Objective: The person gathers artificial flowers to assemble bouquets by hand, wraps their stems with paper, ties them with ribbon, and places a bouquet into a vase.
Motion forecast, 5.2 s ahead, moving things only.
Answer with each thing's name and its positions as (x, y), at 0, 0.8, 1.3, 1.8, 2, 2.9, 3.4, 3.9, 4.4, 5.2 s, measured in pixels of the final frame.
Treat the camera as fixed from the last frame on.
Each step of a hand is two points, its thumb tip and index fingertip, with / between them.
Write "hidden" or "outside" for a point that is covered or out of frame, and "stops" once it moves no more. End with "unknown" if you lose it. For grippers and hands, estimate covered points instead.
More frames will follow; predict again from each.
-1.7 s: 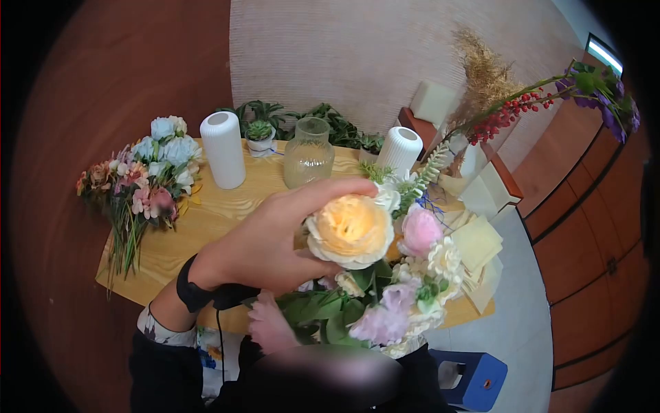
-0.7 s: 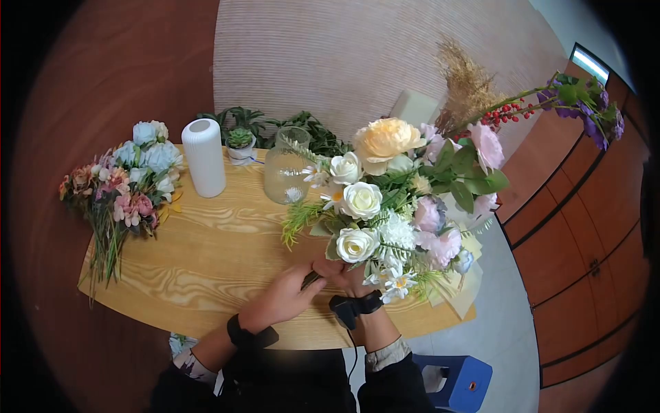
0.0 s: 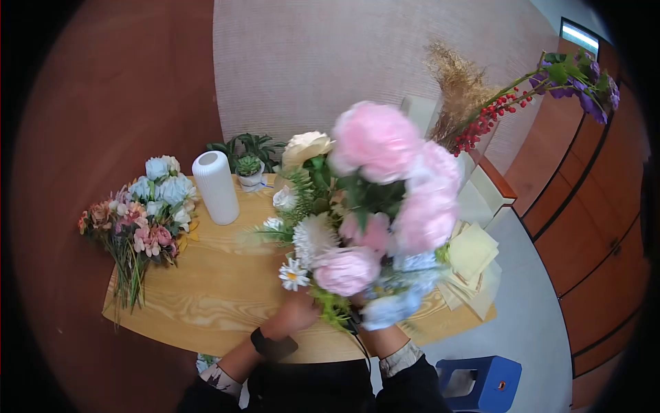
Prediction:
mixed bouquet of pink, white and peach flowers: (366, 217) (355, 194) (370, 189) (368, 202) (363, 207) (356, 204) (345, 206) (344, 215) (360, 225) (363, 237)
left hand: (321, 306)/(327, 290) (331, 294)/(332, 285) (332, 259)/(338, 213) (310, 193)/(303, 170) (319, 194)/(306, 173) (328, 300)/(323, 274) unknown
right hand: (346, 269)/(334, 266) (326, 268)/(323, 257) (341, 273)/(336, 265) (344, 266)/(338, 257) (347, 269)/(341, 261) (349, 259)/(344, 249) (357, 267)/(352, 256) (375, 294)/(369, 283) (364, 262)/(357, 251) (381, 259)/(375, 246)

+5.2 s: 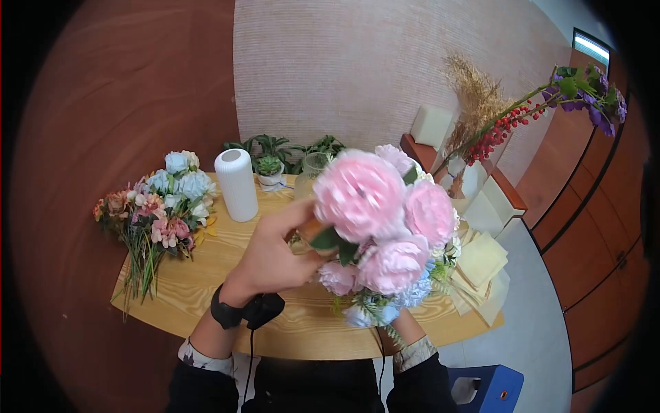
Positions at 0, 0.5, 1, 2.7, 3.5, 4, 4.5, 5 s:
mixed bouquet of pink, white and peach flowers: (384, 237) (376, 237) hidden (369, 254) (330, 263) (342, 286) (346, 287) (331, 271)
left hand: (330, 253)/(337, 207) (328, 227)/(302, 150) (318, 257)/(325, 255) (323, 311)/(328, 300) (345, 310)/(346, 312) (319, 361)/(327, 339) (295, 357)/(299, 347) (268, 331)/(273, 326)

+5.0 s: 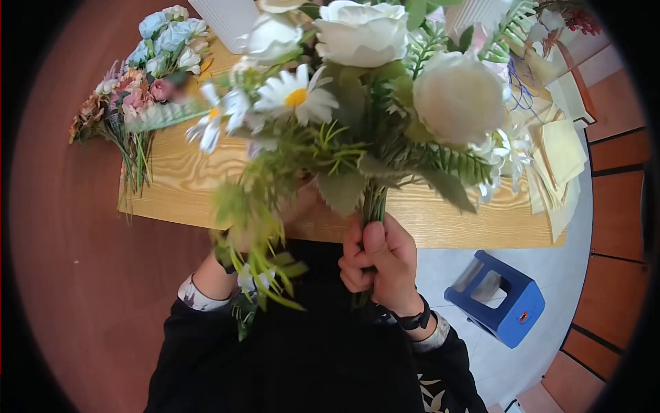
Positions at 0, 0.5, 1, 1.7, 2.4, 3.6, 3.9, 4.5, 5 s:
mixed bouquet of pink, white and peach flowers: (371, 103) (358, 123) (395, 109) (348, 141) (353, 118) (336, 120) (346, 121) (366, 103) (367, 110)
thin blue ribbon: hidden hidden (283, 166) hidden hidden (380, 221) (380, 219) (382, 214) (359, 217)
left hand: (285, 193)/(292, 186) (269, 234)/(284, 219) (275, 172)/(276, 151) (257, 225)/(263, 203) (279, 181)/(299, 168) (319, 216)/(325, 200) (309, 203)/(303, 188) (331, 211)/(335, 203) (332, 243)/(331, 250)
right hand: (379, 226)/(355, 238) (356, 242)/(351, 251) (411, 203)/(387, 220) (351, 252)/(355, 273) (360, 223)/(342, 227) (351, 232)/(340, 221) (361, 231)/(353, 221) (372, 218)/(364, 206) (367, 215)/(357, 226)

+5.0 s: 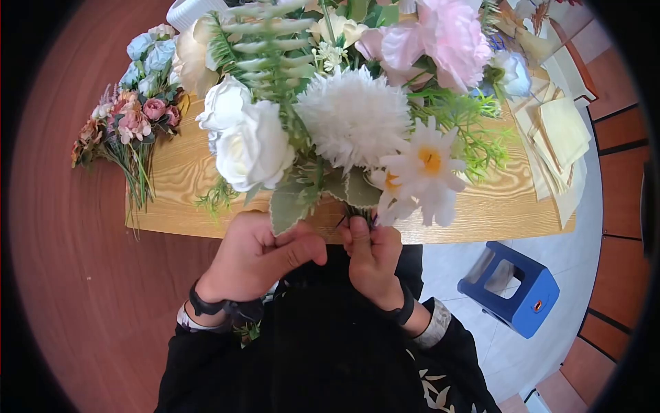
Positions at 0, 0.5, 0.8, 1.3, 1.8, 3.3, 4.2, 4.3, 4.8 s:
mixed bouquet of pink, white and peach flowers: (345, 108) (330, 115) (316, 116) (253, 157) (253, 165) (331, 121) (355, 124) (346, 116) (373, 124)
thin blue ribbon: (344, 219) (381, 223) (399, 224) (418, 212) (396, 196) hidden (420, 243) (411, 257) (317, 239)
left hand: (316, 247)/(316, 254) (397, 237)/(389, 236) (423, 321)/(438, 302) (314, 275)/(321, 269) (289, 199)/(306, 195) (420, 264)/(446, 252) (320, 205)/(334, 192) (296, 199)/(327, 187) (343, 247)/(349, 232)
right hand: (354, 215)/(347, 227) (337, 231)/(337, 223) (335, 217)/(326, 228) (325, 253)/(323, 267) (327, 250)/(320, 264) (357, 229)/(358, 220) (373, 220)/(353, 228) (369, 217)/(349, 224) (372, 211)/(366, 211)

